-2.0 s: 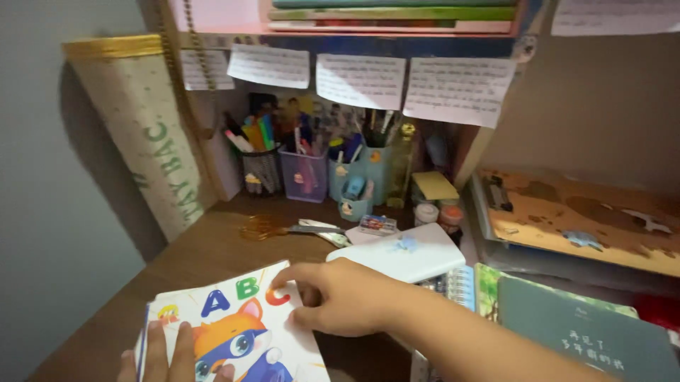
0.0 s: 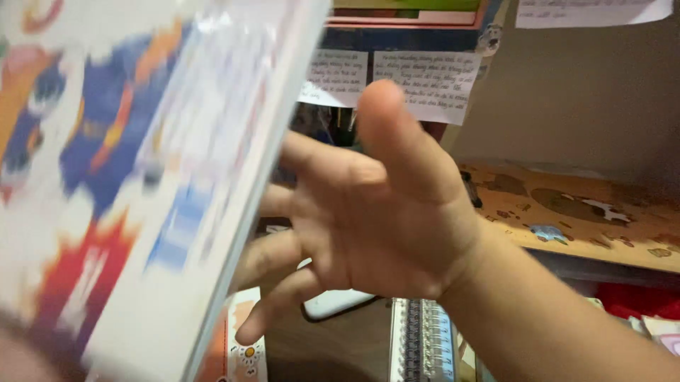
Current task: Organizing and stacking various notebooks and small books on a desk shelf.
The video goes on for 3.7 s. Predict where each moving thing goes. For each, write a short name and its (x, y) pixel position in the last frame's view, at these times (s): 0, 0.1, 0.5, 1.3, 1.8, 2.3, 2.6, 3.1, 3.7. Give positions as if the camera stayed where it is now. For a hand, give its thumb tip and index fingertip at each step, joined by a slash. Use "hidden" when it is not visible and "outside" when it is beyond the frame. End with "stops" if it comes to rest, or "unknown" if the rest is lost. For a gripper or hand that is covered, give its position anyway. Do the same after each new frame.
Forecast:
ABC fox notebook with blue spine: hidden (132, 87) outside outside outside outside outside outside outside
right hand: (378, 105)/(210, 152) (321, 141)/(197, 131) outside outside outside outside outside outside outside

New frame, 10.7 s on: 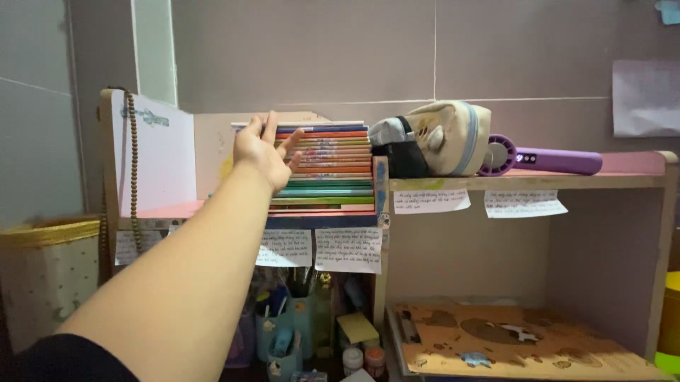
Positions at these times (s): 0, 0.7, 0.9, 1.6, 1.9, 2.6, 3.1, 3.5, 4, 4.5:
orange and white Kuroboo notebook: (302, 124) (293, 145) (293, 145) (293, 145) (293, 145) (293, 145) (293, 145) hidden hidden hidden
cream teddy bear notebook: hidden hidden outside outside outside (218, 319) (282, 175) (260, 152) (257, 126) (281, 131)
left hand: (255, 121)/(263, 115) (307, 204)/(303, 178) (284, 305)/(274, 256) outside outside (154, 275)/(115, 225) (223, 186)/(180, 147) (213, 150)/(166, 124) (210, 110)/(144, 84) (255, 142)/(211, 109)

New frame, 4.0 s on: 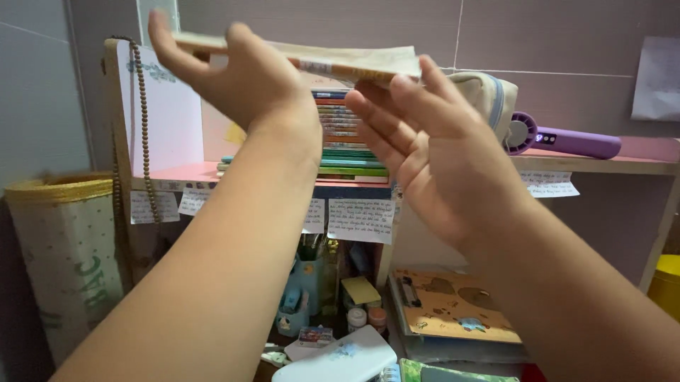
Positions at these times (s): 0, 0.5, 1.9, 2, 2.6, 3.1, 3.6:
cream teddy bear notebook: (303, 62) (319, 75) (334, 69) (330, 60) (334, 76) (332, 70) (300, 82)
left hand: (233, 47)/(156, 9) (280, 90)/(228, 49) (303, 139)/(312, 66) (307, 139)/(323, 67) (331, 124)/(327, 83) (339, 142)/(327, 87) (327, 348)/(336, 329)
right hand: (400, 84)/(420, 56) (401, 81)/(415, 60) (394, 96)/(420, 63) (390, 98)/(420, 57) (417, 131)/(441, 66) (438, 153)/(460, 91) (378, 356)/(372, 323)

